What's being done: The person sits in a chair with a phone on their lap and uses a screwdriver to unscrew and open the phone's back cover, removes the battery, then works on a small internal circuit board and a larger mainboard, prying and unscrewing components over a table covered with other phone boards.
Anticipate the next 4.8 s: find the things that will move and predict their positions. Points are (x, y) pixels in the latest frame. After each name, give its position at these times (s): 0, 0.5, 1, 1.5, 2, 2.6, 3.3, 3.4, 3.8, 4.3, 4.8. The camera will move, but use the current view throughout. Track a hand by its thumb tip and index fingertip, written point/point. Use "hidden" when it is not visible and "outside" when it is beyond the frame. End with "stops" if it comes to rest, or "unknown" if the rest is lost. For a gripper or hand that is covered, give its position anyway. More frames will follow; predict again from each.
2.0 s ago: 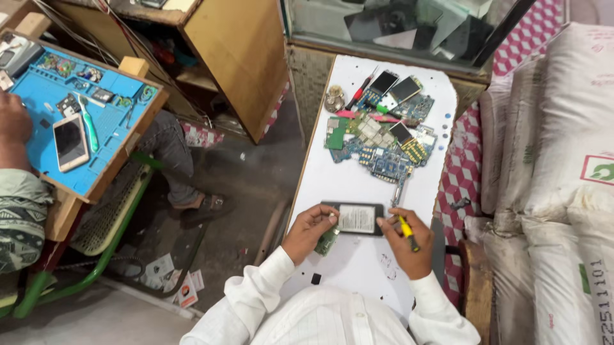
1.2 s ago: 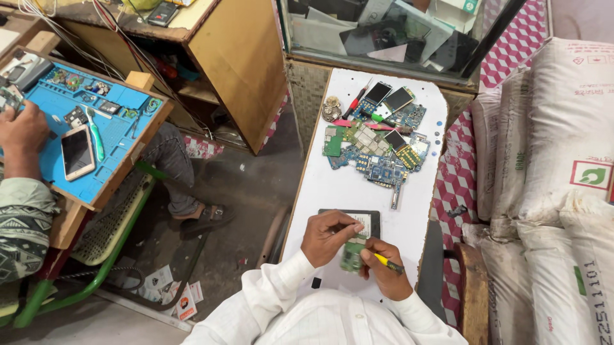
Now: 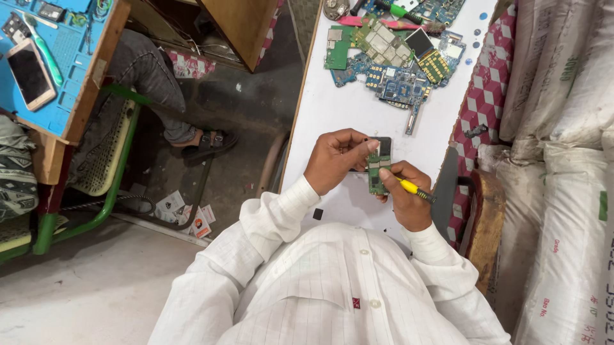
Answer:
small green circuit board: (378, 172) (371, 174) (375, 177) (366, 172) (365, 172) (363, 177) (372, 177) stops
yellow and black screwdriver: (410, 187) (400, 186) (406, 187) (399, 182) (397, 185) (394, 187) (404, 189) (406, 188) (407, 187) (405, 187) (401, 189)
left hand: (370, 146)/(372, 147) (364, 139)/(365, 144) (368, 148)/(369, 144) (360, 147)/(361, 138) (356, 148)/(357, 147) (352, 146)/(354, 146) (351, 145)/(361, 135) (350, 144)/(361, 132) (349, 146)/(359, 133) (357, 147)/(360, 134) (352, 140)/(357, 137)
right hand: (384, 172)/(382, 179) (375, 175)/(373, 176) (379, 174)/(377, 179) (372, 172)/(372, 178) (370, 175)/(370, 179) (368, 178)/(366, 182) (379, 177)/(379, 185) (379, 177)/(379, 185) (382, 174)/(380, 183) (379, 174)/(378, 181) (375, 178)/(373, 181)

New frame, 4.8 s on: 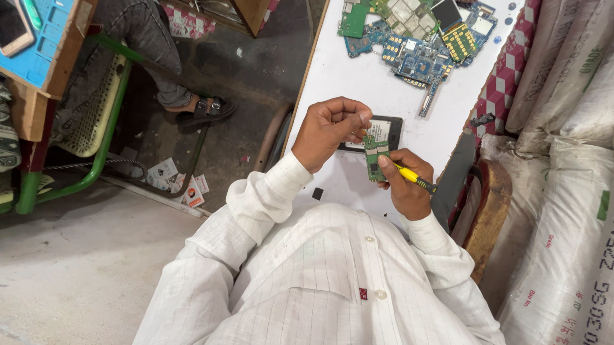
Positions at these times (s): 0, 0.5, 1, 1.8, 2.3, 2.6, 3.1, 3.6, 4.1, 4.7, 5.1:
small green circuit board: (377, 159) (376, 153) (376, 148) (377, 149) (381, 148) (373, 147) (355, 135) (359, 146) stops
yellow and black screwdriver: (409, 174) (407, 168) (405, 163) (408, 161) (410, 163) (404, 167) (429, 167) (422, 172) (418, 167) (427, 158) (423, 157)
left hand: (364, 116)/(368, 114) (365, 124)/(367, 113) (362, 120)/(367, 105) (359, 122)/(365, 105) (368, 130)/(369, 107) (366, 127)/(368, 124) (363, 129)/(363, 125) (371, 144)/(372, 137) (375, 142)/(375, 136) (374, 139)/(367, 142) (374, 140)/(365, 141)
right hand: (382, 160)/(380, 164) (381, 153)/(377, 157) (381, 148)/(376, 154) (384, 148)/(376, 152) (387, 148)/(380, 152) (380, 151)/(375, 151) (408, 156)/(401, 143) (401, 154)/(403, 138) (398, 150)/(398, 135) (403, 146)/(399, 135) (402, 147)/(395, 138)

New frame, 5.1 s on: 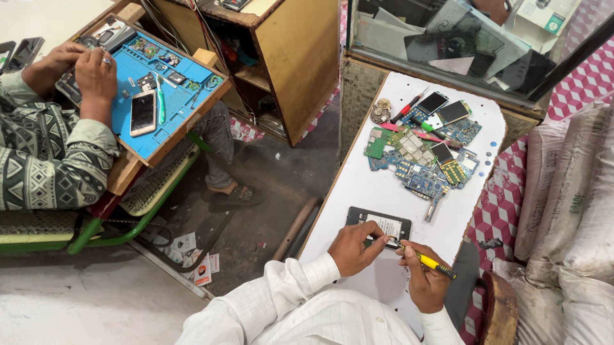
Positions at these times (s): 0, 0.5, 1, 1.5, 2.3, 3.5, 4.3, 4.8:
small green circuit board: (374, 242) (372, 247) (381, 253) (380, 252) (377, 263) (381, 266) (391, 261) (394, 260)
yellow and black screwdriver: (428, 262) (426, 258) (419, 260) (414, 261) (416, 261) (421, 261) (413, 272) (416, 273)
left hand: (386, 239)/(378, 239) (383, 235)/(384, 235) (390, 250)/(389, 245) (387, 246)/(385, 246) (391, 252)/(387, 253) (395, 254)/(395, 255) (384, 234)/(384, 237) (380, 236)/(382, 235)
right hand: (410, 250)/(404, 242) (409, 246)/(409, 237) (402, 248)/(400, 245) (396, 248)/(393, 250) (399, 248)/(395, 249) (405, 250)/(401, 246) (393, 257)/(386, 256) (397, 257)/(392, 263)

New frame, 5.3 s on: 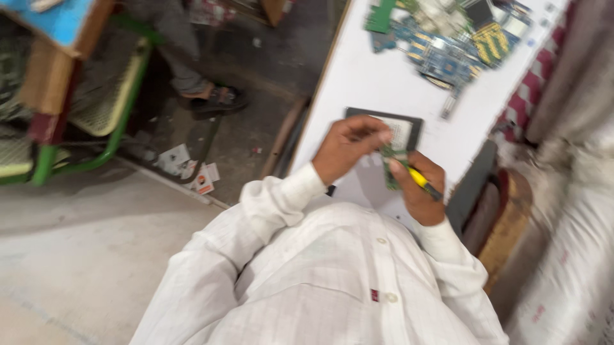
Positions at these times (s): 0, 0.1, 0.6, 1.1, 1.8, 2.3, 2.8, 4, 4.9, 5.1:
small green circuit board: (394, 166) (397, 169) (404, 169) (404, 168) (399, 174) (392, 173) (386, 166) (390, 162) (389, 135) (390, 134)
yellow and black screwdriver: (418, 178) (424, 176) (431, 174) (430, 172) (426, 179) (419, 176) (411, 175) (415, 173) (420, 169) (421, 168)
left hand: (384, 135)/(389, 133) (387, 137)/(396, 136) (384, 132)/(397, 140) (385, 130)/(396, 139) (380, 134)/(392, 144) (378, 140)/(383, 147) (380, 129)/(375, 139) (382, 119)/(380, 125) (372, 112)/(374, 112) (370, 109)/(375, 111)
right hand: (394, 165)/(391, 168) (402, 166)/(395, 164) (410, 161)/(400, 162) (409, 161)/(400, 161) (404, 169)/(395, 171) (396, 168)/(388, 170) (388, 162)/(384, 170) (393, 159)/(386, 165) (400, 153)/(396, 157) (403, 152)/(397, 158)

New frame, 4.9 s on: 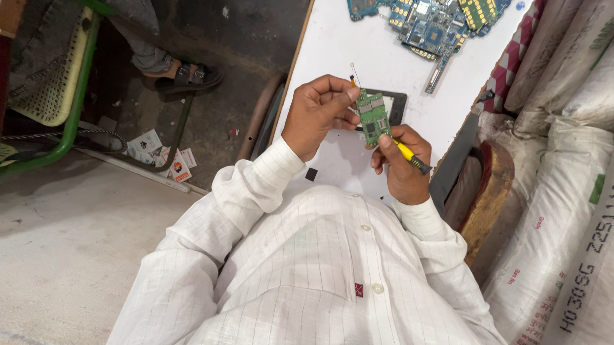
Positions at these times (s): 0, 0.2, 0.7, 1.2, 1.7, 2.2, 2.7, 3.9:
left hand: (354, 93)/(357, 93) (352, 90)/(357, 91) (348, 85)/(354, 91) (349, 89)/(349, 85) (347, 89)/(362, 86) (348, 93)/(360, 94) (347, 93)/(357, 97) (345, 70)/(348, 79)
right hand: (386, 137)/(381, 141) (388, 136)/(382, 141) (384, 139)/(380, 146) (385, 139)/(379, 146) (391, 137)/(385, 145) (391, 141)/(380, 146) (389, 143)/(383, 151) (375, 145)/(371, 149)

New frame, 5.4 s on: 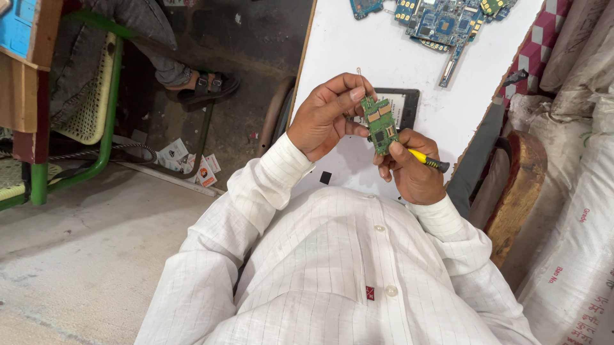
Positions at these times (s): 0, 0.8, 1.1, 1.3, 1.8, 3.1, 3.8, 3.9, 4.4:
small green circuit board: (381, 125) (382, 122) (380, 123) (379, 122) (377, 124) (381, 124) (389, 122) (391, 122) (391, 116)
left hand: (357, 90)/(367, 93) (359, 94)/(370, 82) (360, 93)/(360, 55) (358, 88)/(362, 58) (355, 85)/(361, 62) (357, 73)/(362, 72) (359, 65)/(376, 64) (360, 77)/(377, 67) (368, 84)/(376, 77)
right hand: (400, 144)/(390, 152) (394, 145)/(386, 150) (389, 146)/(383, 149) (388, 146)/(382, 148) (381, 148)/(382, 150) (394, 148)/(385, 150) (401, 145)/(391, 149) (403, 146)/(393, 149) (405, 137)/(397, 142)

